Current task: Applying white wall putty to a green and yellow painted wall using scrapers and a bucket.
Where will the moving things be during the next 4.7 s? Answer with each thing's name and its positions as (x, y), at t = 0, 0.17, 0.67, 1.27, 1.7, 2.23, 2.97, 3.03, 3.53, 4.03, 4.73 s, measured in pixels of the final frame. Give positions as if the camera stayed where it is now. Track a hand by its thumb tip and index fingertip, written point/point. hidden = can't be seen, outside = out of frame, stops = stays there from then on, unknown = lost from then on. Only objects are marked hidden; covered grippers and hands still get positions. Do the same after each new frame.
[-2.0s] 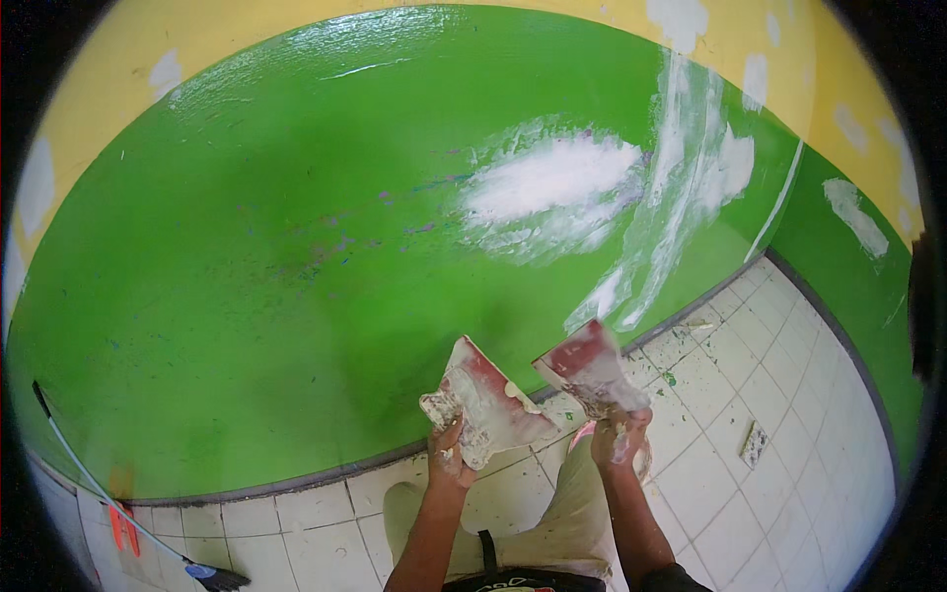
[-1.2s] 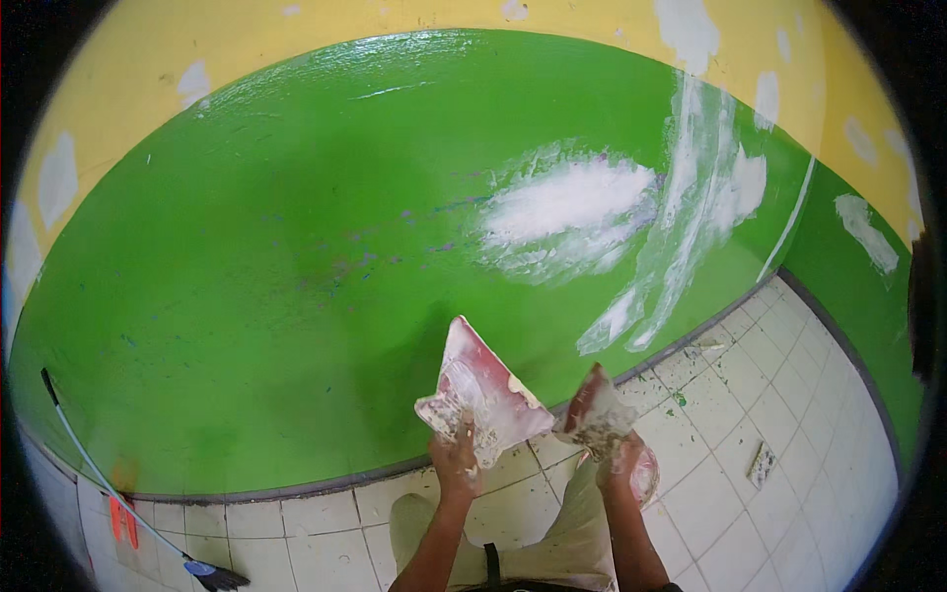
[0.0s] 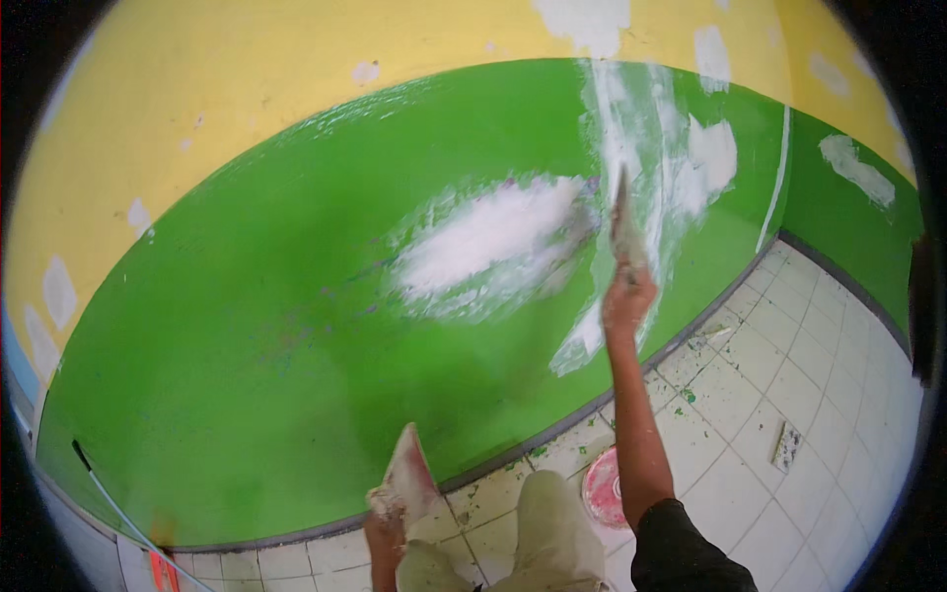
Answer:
wide red putty scraper: (404, 481) (383, 464) (358, 394) (375, 402) (371, 394) (302, 283) (318, 265) (318, 265) (309, 265) stops
smaller red putty scraper: (624, 222) (582, 224) (610, 233) (607, 233) (592, 266) (582, 303) (589, 246) (572, 266) (541, 292) (589, 193) (592, 203)
left hand: (400, 505)/(398, 501) (372, 487)/(374, 487) (335, 405)/(335, 406) (355, 409)/(351, 410) (356, 402)/(348, 409) (274, 270)/(276, 266) (286, 256)/(284, 263) (286, 255)/(284, 262) (276, 257)/(281, 265) stops
right hand: (619, 262)/(630, 241) (578, 271)/(583, 243) (612, 279)/(611, 252) (601, 275)/(607, 248) (583, 303)/(589, 281) (579, 319)/(584, 296) (582, 304)/(588, 280) (570, 315)/(572, 289) (539, 338)/(539, 307) (611, 235)/(593, 201) (606, 249)/(599, 218)

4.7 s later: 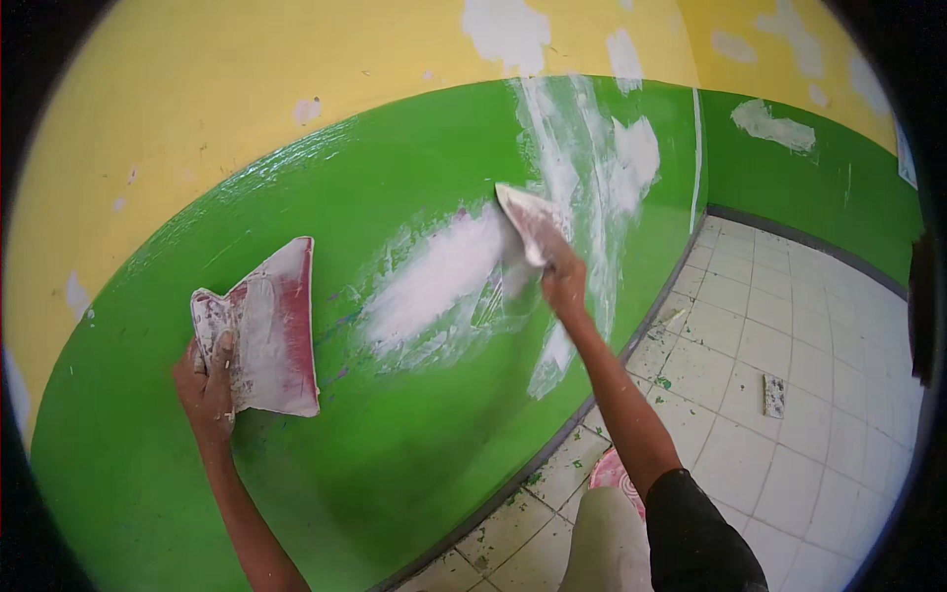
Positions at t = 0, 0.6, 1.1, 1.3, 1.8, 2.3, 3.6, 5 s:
wide red putty scraper: (262, 333) (270, 334) (265, 338) (269, 338) (259, 338) (258, 335) (265, 337) (244, 375)
smaller red putty scraper: (533, 222) (509, 257) (528, 242) (525, 220) (559, 266) (574, 273) (461, 246) (543, 234)
left hand: (224, 338)/(223, 338) (235, 332)/(236, 329) (232, 334)/(231, 340) (236, 334)/(234, 339) (222, 340)/(224, 344) (222, 337)/(223, 341) (232, 332)/(232, 336) (213, 376)/(216, 376)
right hand: (554, 264)/(542, 235) (536, 311)/(524, 280) (551, 295)/(533, 262) (550, 262)/(530, 234) (569, 298)/(562, 270) (579, 302)/(573, 275) (472, 295)/(468, 264) (543, 265)/(543, 251)

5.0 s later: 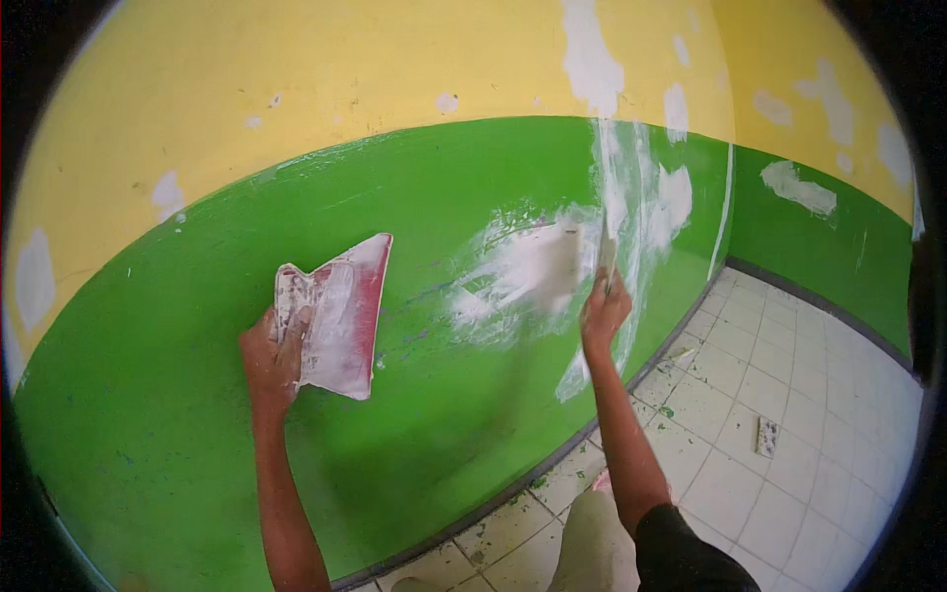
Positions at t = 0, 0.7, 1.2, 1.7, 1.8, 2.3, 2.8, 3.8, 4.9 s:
wide red putty scraper: (334, 317) (332, 320) (339, 321) (341, 322) (333, 328) (340, 322) (334, 326) (324, 487) (494, 506)
smaller red putty scraper: (607, 252) (471, 241) (592, 242) (476, 314) (532, 287) (505, 312) (507, 328) (551, 320) (573, 467)
left hand: (303, 311)/(301, 314) (300, 316)/(297, 313) (307, 313)/(302, 311) (311, 308)/(302, 316) (312, 308)/(303, 317) (308, 311)/(302, 321) (300, 313)/(301, 326) (300, 484)/(302, 487) (469, 524)/(471, 496)
right hand: (603, 277)/(604, 265) (493, 279)/(497, 244) (583, 247)/(584, 248) (503, 352)/(492, 334) (549, 319)/(554, 299) (497, 353)/(506, 328) (510, 374)/(514, 354) (551, 350)/(557, 342) (605, 500)/(607, 483)

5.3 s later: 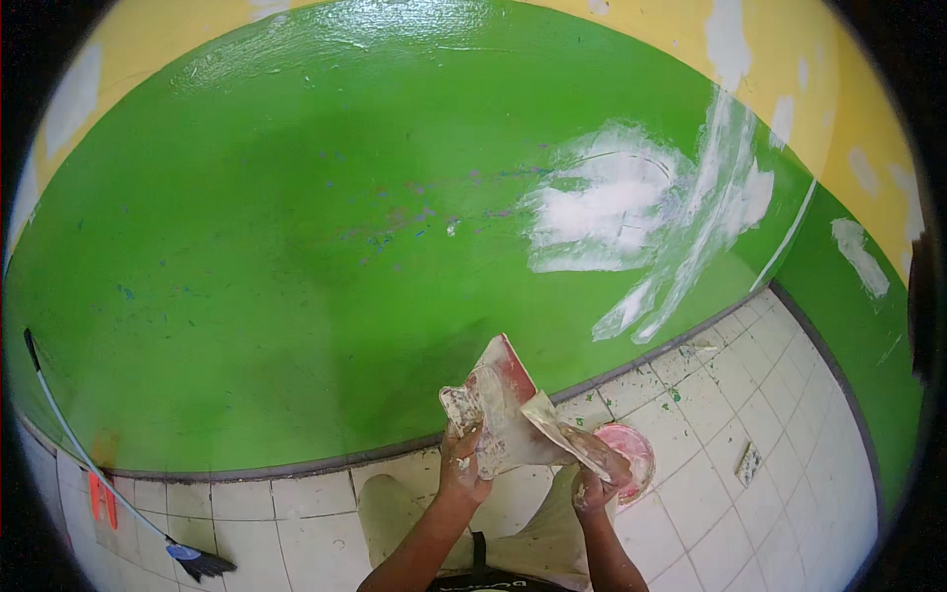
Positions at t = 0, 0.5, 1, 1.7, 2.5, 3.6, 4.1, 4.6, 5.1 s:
wide red putty scraper: (499, 413) (477, 409) (519, 419) (472, 433) (414, 444) (412, 432) (413, 441) (406, 443) (399, 442)
smaller red putty scraper: (568, 435) (566, 428) (548, 445) (566, 364) (486, 311) (544, 274) (500, 306) (441, 324) (428, 324)
left hand: (482, 429)/(476, 399) (456, 424)/(454, 398) (493, 453)/(496, 428) (454, 470)/(463, 445) (403, 466)/(395, 453) (404, 455)/(396, 439) (401, 463)/(389, 444) (395, 467)/(384, 451) (392, 471)/(379, 452)
right hand: (590, 459)/(582, 442) (586, 445)/(584, 436) (570, 443)/(568, 447) (608, 374)/(587, 360) (516, 339)/(505, 314) (564, 302)/(550, 283) (519, 335)/(508, 308) (464, 355)/(444, 330) (458, 355)/(439, 335)

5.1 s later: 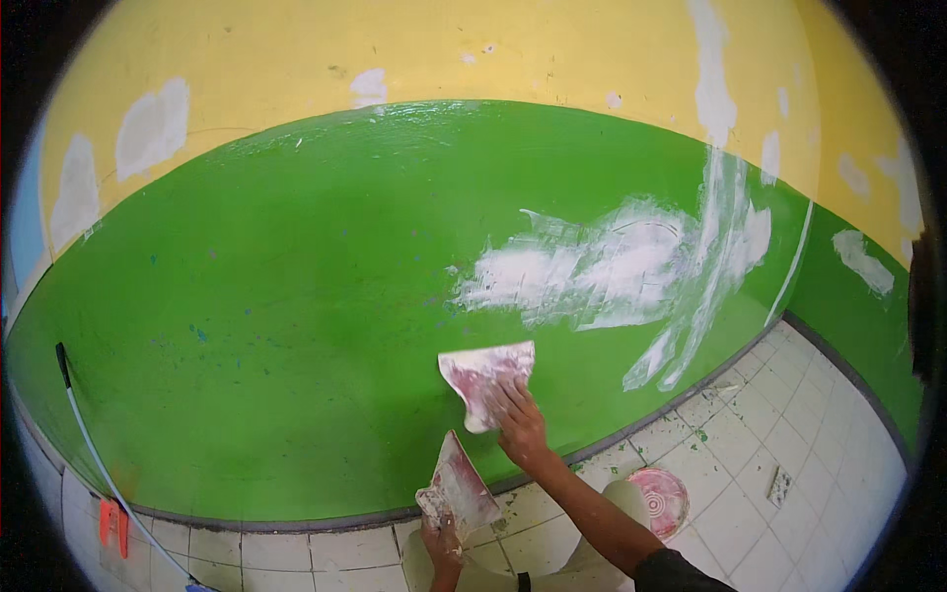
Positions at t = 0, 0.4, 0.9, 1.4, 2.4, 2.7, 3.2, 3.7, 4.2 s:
wide red putty scraper: (456, 490) (438, 491) (414, 508) (410, 517) (339, 491) (360, 515) (349, 515) (334, 511) (349, 486)
smaller red putty scraper: (487, 380) (605, 300) (390, 351) (409, 317) (541, 307) (530, 323) (531, 343) (373, 385) (361, 357)
left hand: (450, 516)/(436, 500) (428, 512)/(423, 503) (405, 529)/(393, 513) (394, 535)/(391, 520) (327, 515)/(309, 495) (347, 536)/(333, 517) (335, 542)/(315, 525) (317, 541)/(306, 525) (315, 493)/(318, 479)
right hand: (513, 406)/(498, 389) (592, 328)/(601, 314) (406, 403)/(401, 370) (417, 366)/(414, 336) (537, 356)/(545, 331) (526, 359)/(540, 338) (504, 387)/(503, 360) (388, 424)/(377, 394) (361, 400)/(359, 378)

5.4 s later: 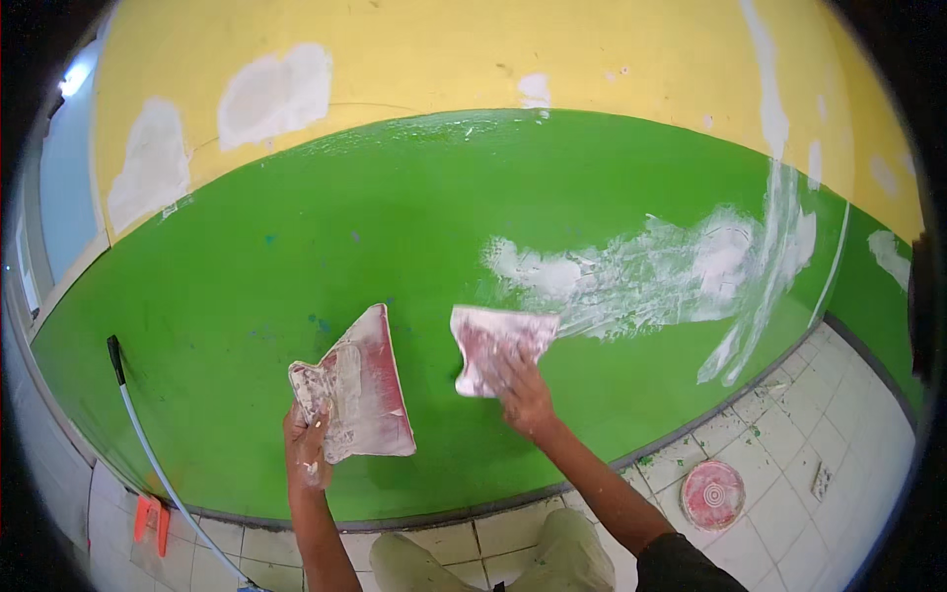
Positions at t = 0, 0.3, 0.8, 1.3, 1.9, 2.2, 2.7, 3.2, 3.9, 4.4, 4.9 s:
wide red putty scraper: (355, 392) (348, 366) (347, 361) (336, 355) (342, 360) (347, 399) (434, 454) (408, 460) (454, 488) (487, 483) (508, 495)
smaller red putty scraper: (499, 348) (635, 291) (663, 335) (489, 343) (466, 353) (487, 417) (526, 442) (548, 432) (584, 450) (584, 516) (705, 530)
left hand: (323, 407)/(318, 378) (316, 387)/(312, 356) (315, 380)/(309, 347) (307, 378)/(299, 346) (310, 381)/(301, 348) (318, 413)/(307, 384) (409, 476)/(394, 449) (387, 486)/(368, 462) (423, 514)/(404, 484) (468, 519)/(451, 485) (492, 528)/(477, 496)
right hand: (509, 385)/(484, 365) (614, 343)/(622, 318) (643, 365)/(655, 349) (492, 399)/(498, 365) (472, 398)/(458, 372) (509, 448)/(497, 434) (537, 467)/(537, 454) (565, 461)/(561, 449) (594, 465)/(596, 457) (616, 532)/(612, 516) (710, 541)/(708, 541)

